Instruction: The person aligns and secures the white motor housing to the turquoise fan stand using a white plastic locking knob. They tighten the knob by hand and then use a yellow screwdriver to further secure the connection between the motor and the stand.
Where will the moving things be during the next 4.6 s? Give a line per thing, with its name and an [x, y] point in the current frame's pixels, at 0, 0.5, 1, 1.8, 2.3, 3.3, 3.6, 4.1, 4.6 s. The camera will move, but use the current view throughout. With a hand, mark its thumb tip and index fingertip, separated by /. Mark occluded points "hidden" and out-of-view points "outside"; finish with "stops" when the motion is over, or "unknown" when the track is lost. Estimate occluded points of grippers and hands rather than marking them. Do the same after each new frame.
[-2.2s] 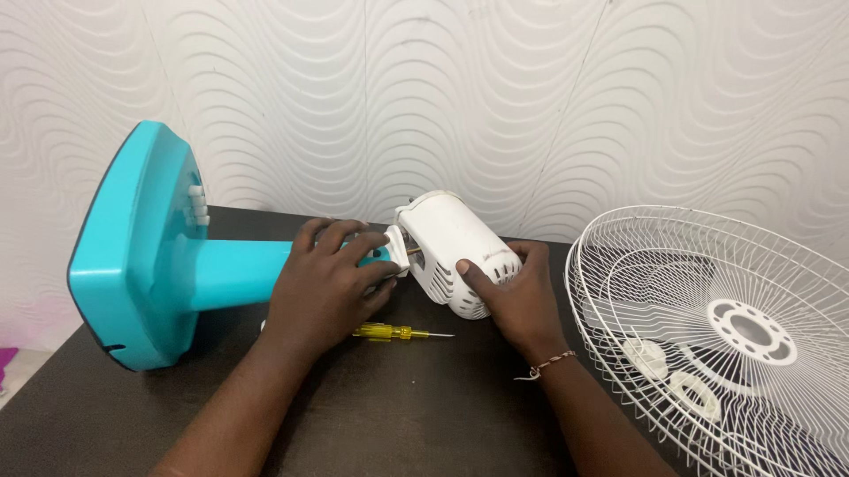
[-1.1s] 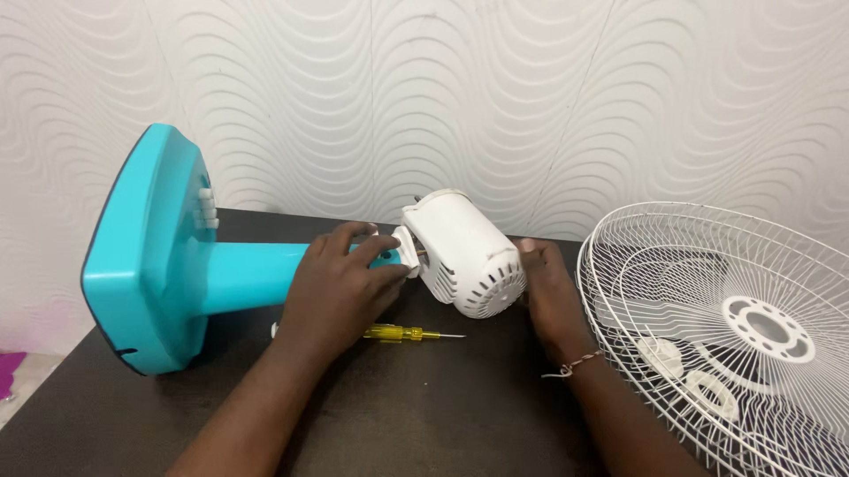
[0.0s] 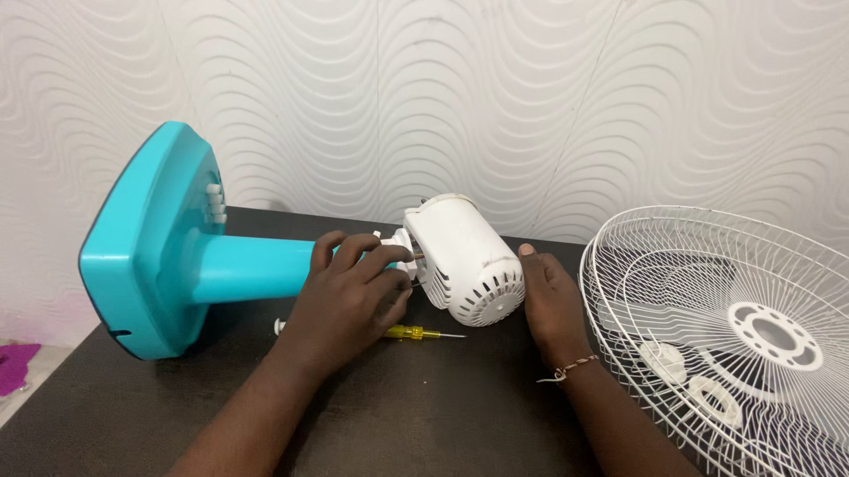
left hand: [405, 297]/[402, 286] [401, 288]/[394, 275] [401, 282]/[393, 261] [399, 281]/[391, 260] [399, 281]/[391, 266] [394, 276]/[391, 259] [394, 273]/[398, 239] [410, 274]/[404, 245] [417, 273]/[412, 258]
right hand: [526, 249]/[512, 277] [526, 253]/[535, 249] [422, 270]/[423, 260] [427, 271]/[434, 260] [426, 272]/[433, 265] [428, 279]/[436, 261] [421, 278]/[428, 264] [428, 271]/[435, 258] [423, 270]/[431, 257]

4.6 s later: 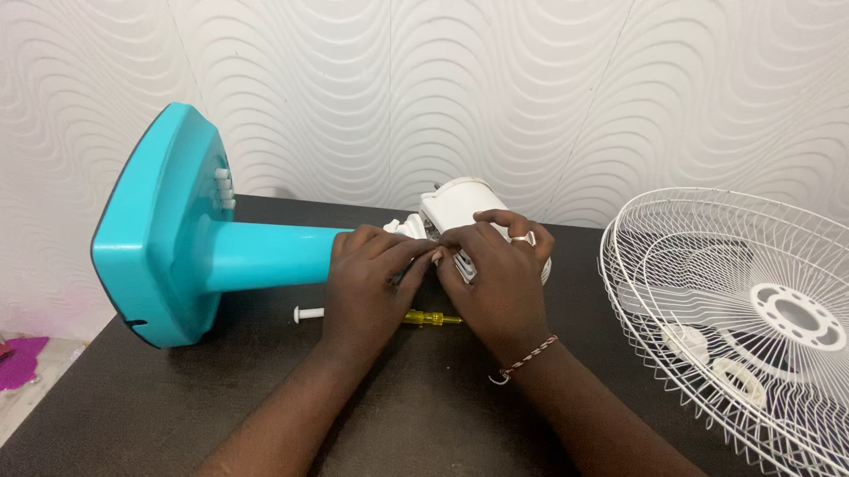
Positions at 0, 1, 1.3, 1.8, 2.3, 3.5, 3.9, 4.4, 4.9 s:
left hand: [434, 259]/[428, 244] [431, 254]/[435, 236] [433, 241]/[429, 231] [424, 240]/[428, 242] [425, 248]/[425, 231] [442, 255]/[447, 245] [441, 255]/[446, 246] [440, 263]/[445, 249] [432, 261]/[443, 243]
right hand: [439, 256]/[447, 243] [449, 251]/[457, 246] [443, 250]/[455, 247] [442, 249]/[446, 243] [440, 253]/[447, 244] [452, 253]/[460, 250] [458, 244]/[470, 246] [454, 261]/[463, 254] [450, 257]/[463, 247]

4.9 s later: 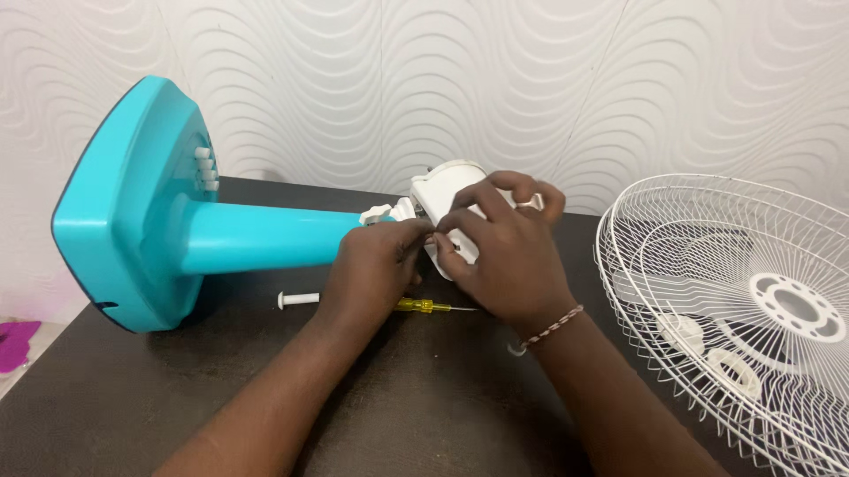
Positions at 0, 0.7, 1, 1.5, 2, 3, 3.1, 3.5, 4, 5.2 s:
right hand: [440, 240]/[453, 229] [440, 241]/[452, 235] [436, 236]/[449, 227] [464, 224]/[465, 248] [442, 233]/[451, 245] [440, 235]/[450, 232] [438, 234]/[449, 231] [451, 221]/[466, 216] [451, 217]/[502, 170] [439, 235]/[473, 181]

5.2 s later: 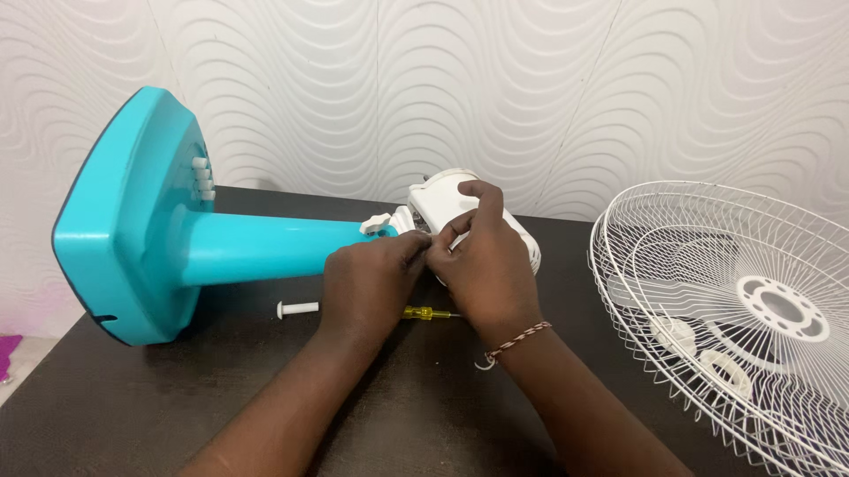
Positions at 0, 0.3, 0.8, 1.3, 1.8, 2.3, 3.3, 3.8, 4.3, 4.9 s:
right hand: [436, 244]/[469, 191] [433, 245]/[451, 191] [433, 241]/[432, 205] [434, 250]/[437, 216] [433, 249]/[432, 216] [440, 244]/[458, 200] [435, 252]/[457, 210] [438, 248]/[439, 223] [446, 246]/[452, 218] [438, 247]/[456, 198]

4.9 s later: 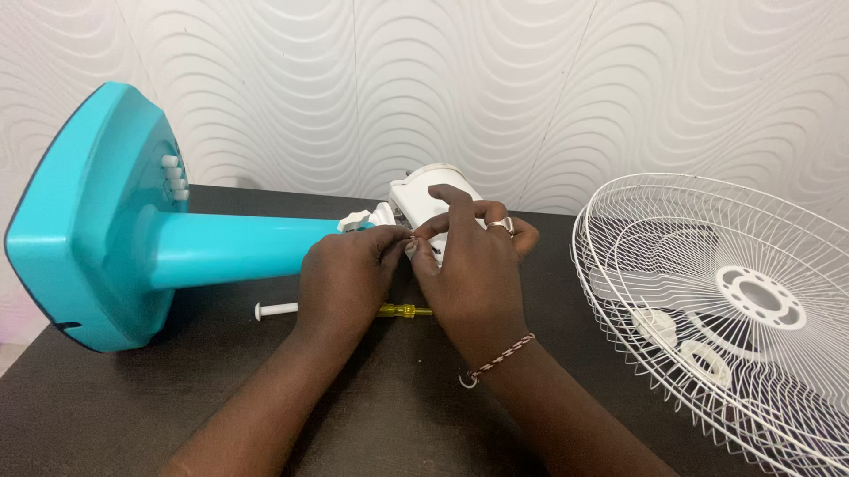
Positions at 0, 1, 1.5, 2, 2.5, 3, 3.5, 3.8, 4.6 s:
right hand: [419, 245]/[435, 194] [414, 253]/[430, 199] [417, 249]/[429, 196] [413, 241]/[428, 186] [409, 249]/[426, 191] [413, 250]/[429, 193] [428, 237]/[445, 182] [448, 223]/[467, 174] [473, 212]/[496, 177]

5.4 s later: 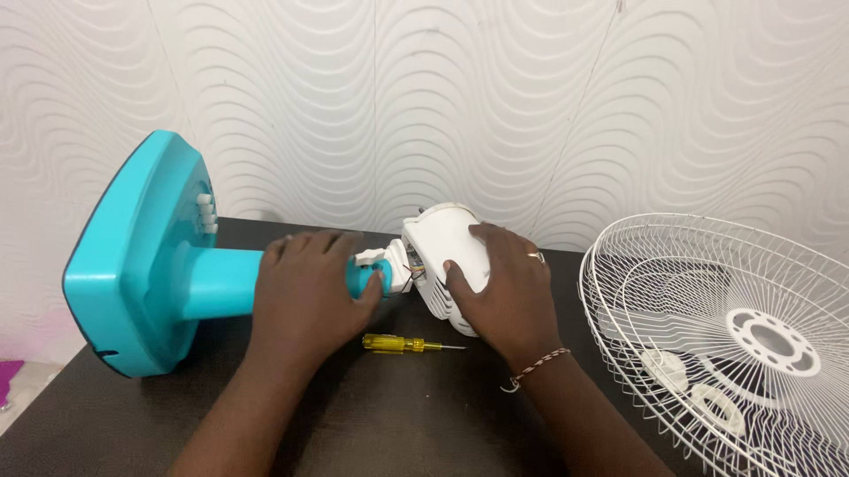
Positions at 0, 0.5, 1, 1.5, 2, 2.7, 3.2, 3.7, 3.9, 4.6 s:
turquoise fan stand: [174, 278] [170, 281] [171, 281] [177, 278] [175, 280] [173, 280] [178, 277] [187, 277] [187, 272] [196, 269]
left hand: [374, 280]/[351, 236] [386, 301]/[354, 241] [387, 302]/[356, 249] [388, 299]/[359, 253] [387, 304]/[357, 255] [388, 314]/[359, 251] [363, 308]/[342, 249] [359, 306]/[346, 251] [357, 303]/[347, 250] [365, 298]/[355, 250]
right hand: [451, 267]/[478, 229] [408, 305]/[408, 268] [406, 295]/[412, 259] [421, 304]/[415, 263] [429, 294]/[416, 253] [432, 298]/[422, 275] [465, 246]/[503, 232] [464, 254]/[496, 245] [459, 257]/[496, 249] [382, 267]/[395, 249]

